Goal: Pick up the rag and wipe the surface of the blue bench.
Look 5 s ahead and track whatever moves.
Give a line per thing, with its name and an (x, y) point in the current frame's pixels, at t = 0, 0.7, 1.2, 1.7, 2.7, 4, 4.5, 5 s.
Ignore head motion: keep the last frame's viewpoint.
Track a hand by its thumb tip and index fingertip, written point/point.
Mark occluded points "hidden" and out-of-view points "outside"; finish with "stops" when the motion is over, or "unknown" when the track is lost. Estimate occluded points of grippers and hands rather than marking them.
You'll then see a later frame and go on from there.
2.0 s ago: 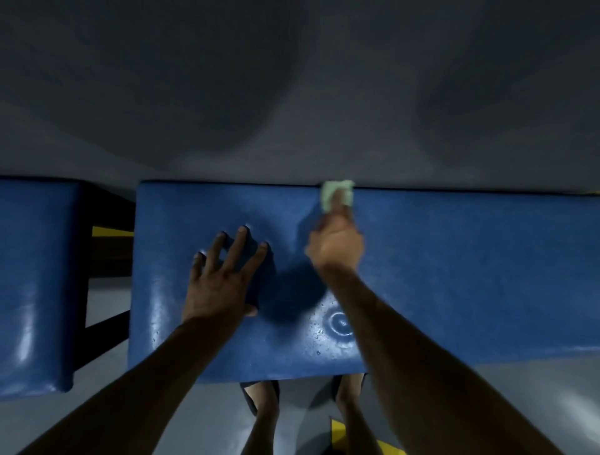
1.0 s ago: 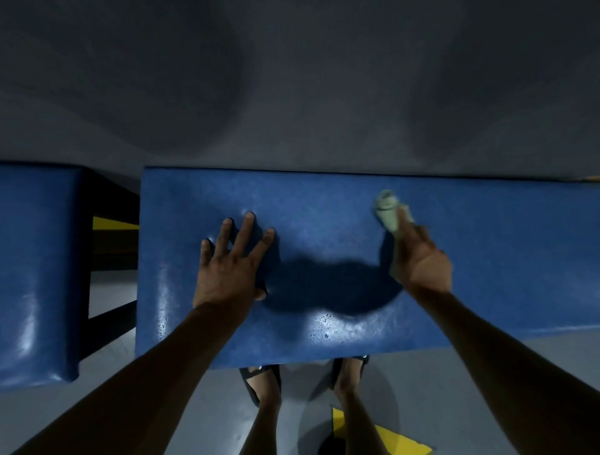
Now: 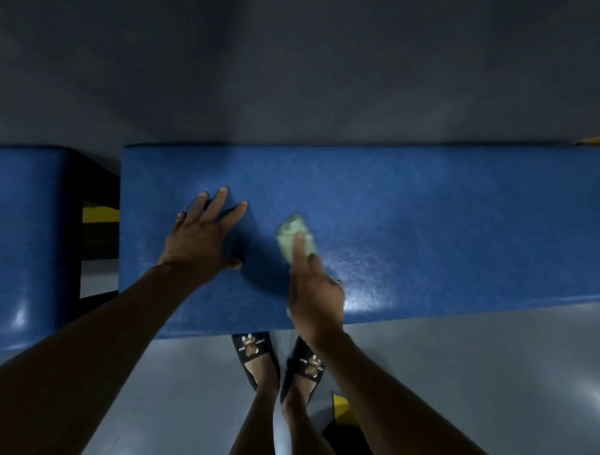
light green rag: (295, 239) (297, 275) (377, 260) (438, 262) (217, 294) (192, 274) (254, 241) (329, 202)
left hand: (242, 263)/(241, 197) (248, 302)/(241, 247) (249, 298)/(243, 245) (248, 298)/(243, 248) (158, 302)/(162, 252) (153, 302)/(157, 248) (147, 306)/(156, 250) (130, 330)/(152, 273)
right hand: (294, 272)/(304, 238) (311, 308)/(303, 267) (368, 283)/(385, 257) (440, 281)/(458, 252) (223, 330)/(222, 290) (189, 320)/(200, 270) (238, 274)/(258, 237) (309, 237)/(345, 195)

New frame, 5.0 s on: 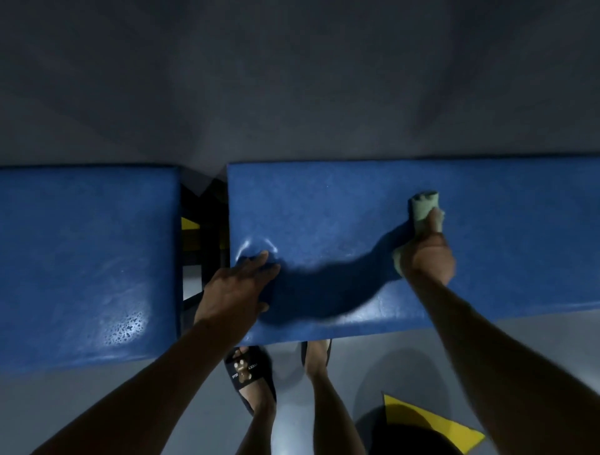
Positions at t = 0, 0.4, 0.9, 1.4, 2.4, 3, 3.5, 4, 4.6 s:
light green rag: (425, 214) (356, 205) (288, 180) (355, 171) (336, 173) (254, 184) (242, 188) (259, 228) (257, 267)
left hand: (256, 335)/(268, 282) (266, 272)/(272, 214) (268, 271)/(276, 215) (270, 268)/(274, 213) (268, 267)/(271, 214) (252, 277)/(253, 229) (235, 281)/(239, 230) (241, 286)/(243, 236) (241, 286)/(243, 237)
right hand: (405, 246)/(440, 207) (375, 232)/(366, 196) (300, 207)/(292, 168) (346, 190)/(362, 167) (352, 188)/(344, 161) (263, 198)/(256, 169) (251, 206)/(245, 177) (259, 252)/(266, 223) (260, 293)/(261, 258)

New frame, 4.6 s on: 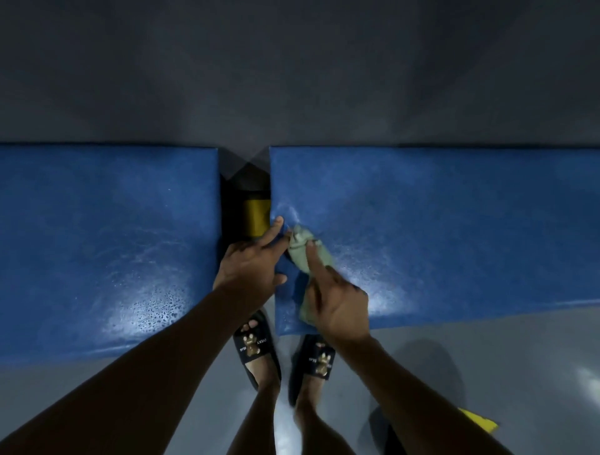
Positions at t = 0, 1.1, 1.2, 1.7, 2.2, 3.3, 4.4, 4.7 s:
light green rag: (307, 253) (367, 271) (320, 291) (362, 284) (265, 329) (272, 318) (326, 155) (331, 231)
left hand: (289, 274)/(292, 223) (285, 274)/(290, 227) (286, 282)/(291, 235) (262, 297)/(273, 269) (217, 290)/(236, 270) (218, 265)/(237, 250) (240, 236)/(258, 226) (261, 233)/(268, 219)
right hand: (312, 281)/(311, 244) (365, 296)/(378, 271) (328, 319)/(331, 289) (360, 307)/(368, 280) (295, 328)/(267, 315) (304, 337)/(278, 305) (339, 189)/(338, 148) (336, 262)/(346, 227)

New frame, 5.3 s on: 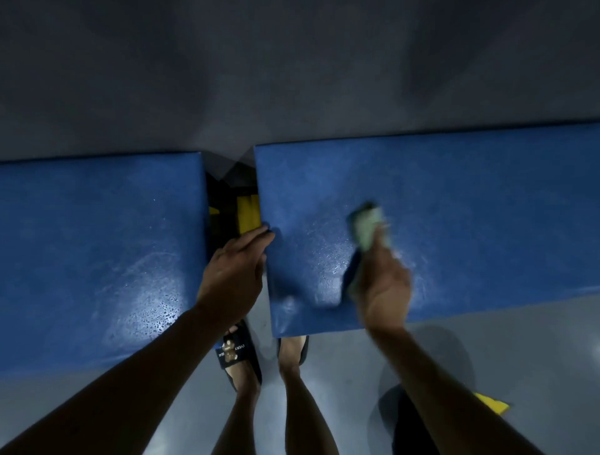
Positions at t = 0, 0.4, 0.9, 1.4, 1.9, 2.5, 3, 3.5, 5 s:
light green rag: (368, 232) (416, 197) (308, 228) (219, 291) (201, 309) (185, 279) (175, 252) (159, 222) (91, 185)
left hand: (260, 257)/(271, 232) (243, 269)/(257, 241) (193, 299)/(205, 273) (57, 340)/(73, 292) (57, 354)/(60, 305) (61, 350)/(62, 302) (24, 334)/(14, 266) (23, 340)/(13, 268) (18, 345)/(19, 272)
right hand: (368, 259)/(382, 228) (428, 220)/(436, 189) (316, 249)/(325, 234) (234, 300)/(228, 282) (195, 331)/(215, 305) (186, 309)/(198, 279) (182, 279)/(196, 249) (170, 248)/(182, 216) (109, 204)/(112, 178)

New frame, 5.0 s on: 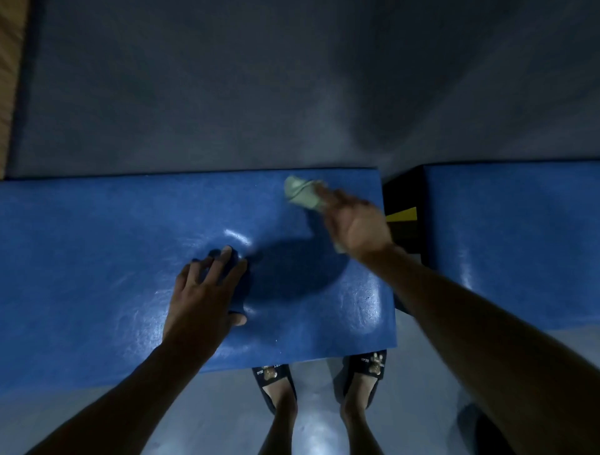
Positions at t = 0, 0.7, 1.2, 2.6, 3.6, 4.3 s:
light green rag: (306, 194) (366, 249) (378, 267) (317, 320) (352, 280) (323, 288)
left hand: (237, 336)/(236, 269) (238, 337)/(236, 271) (239, 335)/(240, 268) (242, 329)/(243, 264) (169, 328)/(166, 277) (131, 328)/(134, 289)
right hand: (327, 211)/(320, 188) (374, 251)/(378, 233) (385, 275)/(386, 253) (340, 336)/(327, 303) (364, 297)/(372, 284) (328, 309)/(343, 295)

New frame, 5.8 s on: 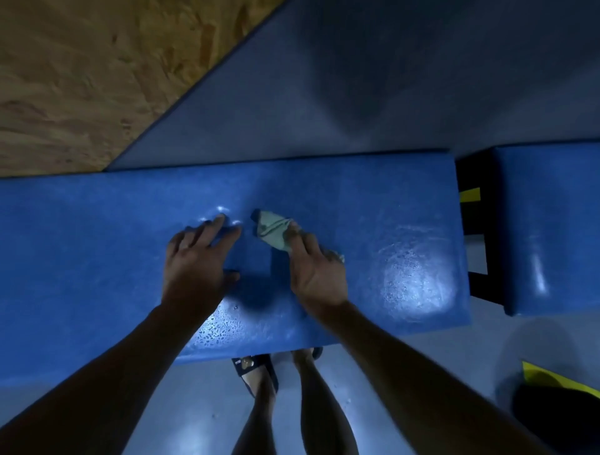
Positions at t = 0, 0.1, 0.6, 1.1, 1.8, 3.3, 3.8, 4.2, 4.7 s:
light green rag: (278, 232) (291, 244) (263, 209) (389, 162) (395, 164) (295, 190) (307, 201) (180, 249) (190, 259)
left hand: (235, 282)/(235, 230) (234, 281)/(235, 232) (235, 285)/(234, 235) (233, 281)/(233, 234) (235, 283)/(236, 233) (130, 295)/(120, 242) (132, 291)/(122, 242) stops
right hand: (299, 256)/(293, 228) (329, 250)/(308, 226) (288, 225)/(278, 201) (392, 181)/(405, 172) (379, 195)/(383, 171) (272, 209)/(289, 185) (305, 222)/(305, 198) (200, 288)/(167, 258) (168, 293)/(178, 262)

